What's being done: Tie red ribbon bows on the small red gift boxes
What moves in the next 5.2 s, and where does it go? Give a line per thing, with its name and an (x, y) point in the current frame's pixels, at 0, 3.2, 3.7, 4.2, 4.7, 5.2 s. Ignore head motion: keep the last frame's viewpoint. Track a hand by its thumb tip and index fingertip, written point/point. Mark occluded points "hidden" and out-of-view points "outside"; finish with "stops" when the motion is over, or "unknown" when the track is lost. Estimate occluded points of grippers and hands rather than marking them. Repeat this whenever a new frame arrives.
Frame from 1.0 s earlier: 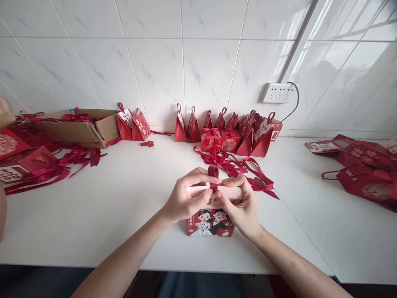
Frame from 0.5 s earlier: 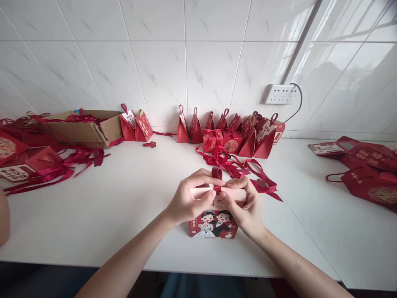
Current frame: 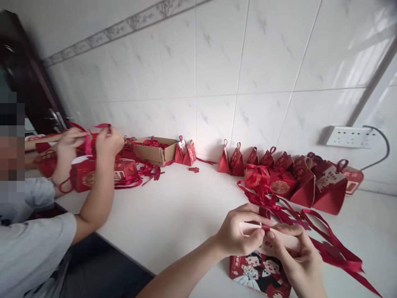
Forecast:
red gift box with cartoon couple and pink top: (262, 262) (241, 230) (245, 231) (247, 233) (248, 230) (244, 231)
red floral gift box with gold handle: (190, 153) (177, 168) (172, 206) (178, 203) (174, 183) (176, 183)
red gift box with white panel and red handle: (181, 152) (170, 161) (160, 193) (161, 190) (164, 177) (159, 177)
left hand: (263, 233)/(276, 224) (176, 174)/(172, 170) (159, 226)/(147, 201) (175, 217)/(161, 194) (173, 201)/(162, 187) (207, 191)/(209, 182)
right hand: (270, 231)/(275, 232) (241, 227)/(242, 221) (243, 228)/(248, 222) (245, 229)/(250, 224) (245, 230)/(251, 224) (244, 229)/(247, 220)

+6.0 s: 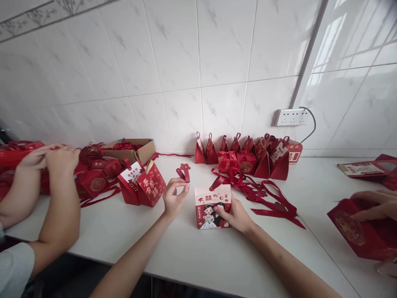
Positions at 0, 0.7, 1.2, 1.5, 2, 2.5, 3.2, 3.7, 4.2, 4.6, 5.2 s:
red gift box with cartoon couple and pink top: (213, 208) (213, 206) (212, 206) (213, 206) (214, 206) (216, 210) (216, 213) stops
small red handle strap: (184, 173) (172, 150) (188, 164) hidden hidden hidden hidden hidden hidden hidden hidden
left hand: (188, 184)/(185, 187) (179, 163)/(174, 163) (189, 175)/(191, 174) (198, 171)/(196, 166) (197, 179)/(208, 182) (217, 191)/(218, 191) (220, 201)/(227, 194) (222, 199)/(227, 193) (223, 199)/(228, 193) (223, 200)/(229, 191) (222, 202)/(230, 198)
right hand: (215, 207)/(217, 196) (215, 206)/(217, 194) (215, 205)/(216, 195) (215, 205)/(217, 194) (217, 207)/(218, 196) (230, 197)/(236, 191) (228, 201)/(228, 201) (228, 199)/(234, 195) (228, 197)/(232, 198) stops

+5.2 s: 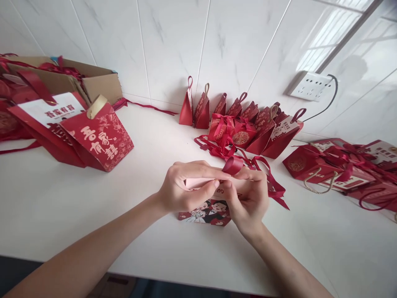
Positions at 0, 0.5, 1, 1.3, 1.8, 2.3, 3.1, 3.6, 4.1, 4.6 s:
red gift box with cartoon couple and pink top: (207, 203) (206, 203) (207, 201) (208, 193) (237, 148) (243, 176) (215, 158) (218, 162) (232, 160) (187, 136)
left hand: (217, 185)/(235, 181) (213, 180)/(227, 171) (216, 178)/(226, 168) (211, 169)/(216, 160) (213, 168)/(199, 146) (211, 183)/(214, 150) (202, 148)/(204, 168) (217, 167)/(207, 146) (208, 170)/(198, 144) (181, 149)/(177, 137)
right hand: (226, 181)/(236, 183) (231, 178)/(234, 181) (227, 178)/(234, 180) (224, 186)/(222, 164) (252, 154)/(246, 152) (254, 155)/(233, 157) (237, 157)/(240, 176) (227, 163)/(221, 167) (251, 161)/(248, 158) (219, 170)/(222, 163)

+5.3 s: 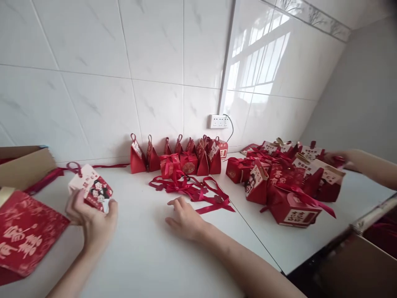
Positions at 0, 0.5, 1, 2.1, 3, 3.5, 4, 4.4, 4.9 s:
red gift box with cartoon couple and pink top: (93, 190) (91, 197) (98, 197) stops
red floral gift box with gold handle: (25, 233) (25, 233) (19, 222) (177, 228) (173, 238) (172, 239) (172, 238) stops
left hand: (113, 201)/(86, 189) (123, 209)/(119, 195) (23, 221)/outside (163, 208)/(165, 212) (166, 219)/(174, 206) (166, 218)/(173, 204) (166, 216)/(173, 204) stops
right hand: (167, 221)/(166, 206) (172, 224)/(167, 218) (170, 223)/(168, 224) (184, 196)/(180, 199) (176, 218)/(176, 213) (177, 215)/(174, 216) (177, 213)/(176, 214) (176, 212)/(174, 211) (174, 209)/(182, 205)

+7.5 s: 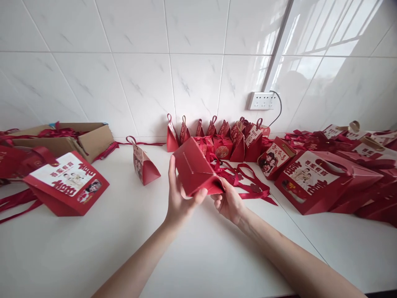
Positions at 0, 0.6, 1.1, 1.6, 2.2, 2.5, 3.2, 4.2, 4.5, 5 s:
red floral gift box with gold handle: (197, 168) (207, 175) (209, 182) (208, 211) (210, 211) (210, 210) (209, 208) (236, 183) (214, 170) (212, 171)
left hand: (204, 186)/(175, 156) (180, 167)/(185, 172) (173, 171)/(175, 171) (204, 191)/(201, 191) (205, 193)/(216, 184) (206, 191)/(215, 184) (203, 186)/(211, 180) (217, 205)/(211, 180) (191, 172)/(192, 168) (196, 176)/(186, 172)
right hand: (214, 175)/(217, 185) (233, 165)/(230, 170) (228, 172)/(225, 175) (218, 190)/(220, 189) (218, 189)/(219, 188) (217, 188)/(218, 191) (216, 187)/(220, 178) (262, 166)/(257, 167) (240, 165)/(238, 174) (228, 169)/(233, 182)

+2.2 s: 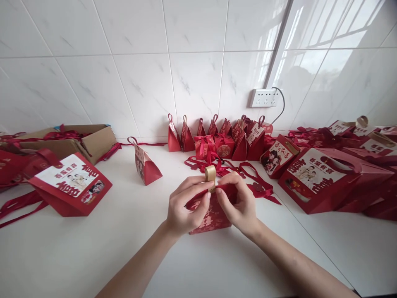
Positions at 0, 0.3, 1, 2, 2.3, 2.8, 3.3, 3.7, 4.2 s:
red floral gift box with gold handle: (211, 210) (211, 209) (210, 207) (238, 182) (216, 169) (214, 170) (208, 175) (213, 169) (223, 178)
left hand: (206, 192)/(216, 183) (207, 190)/(216, 183) (204, 186)/(212, 179) (219, 204)/(212, 179) (192, 171)/(194, 167) (197, 175)/(187, 172) (186, 169)/(196, 175) (201, 185)/(197, 171) (213, 204)/(216, 187)
right hand: (219, 188)/(220, 187) (218, 187)/(219, 190) (217, 186)/(221, 177) (265, 164)/(260, 165) (242, 164)/(240, 173) (230, 168)/(234, 181) (229, 164)/(237, 186) (239, 161)/(238, 168) (246, 157)/(244, 169)

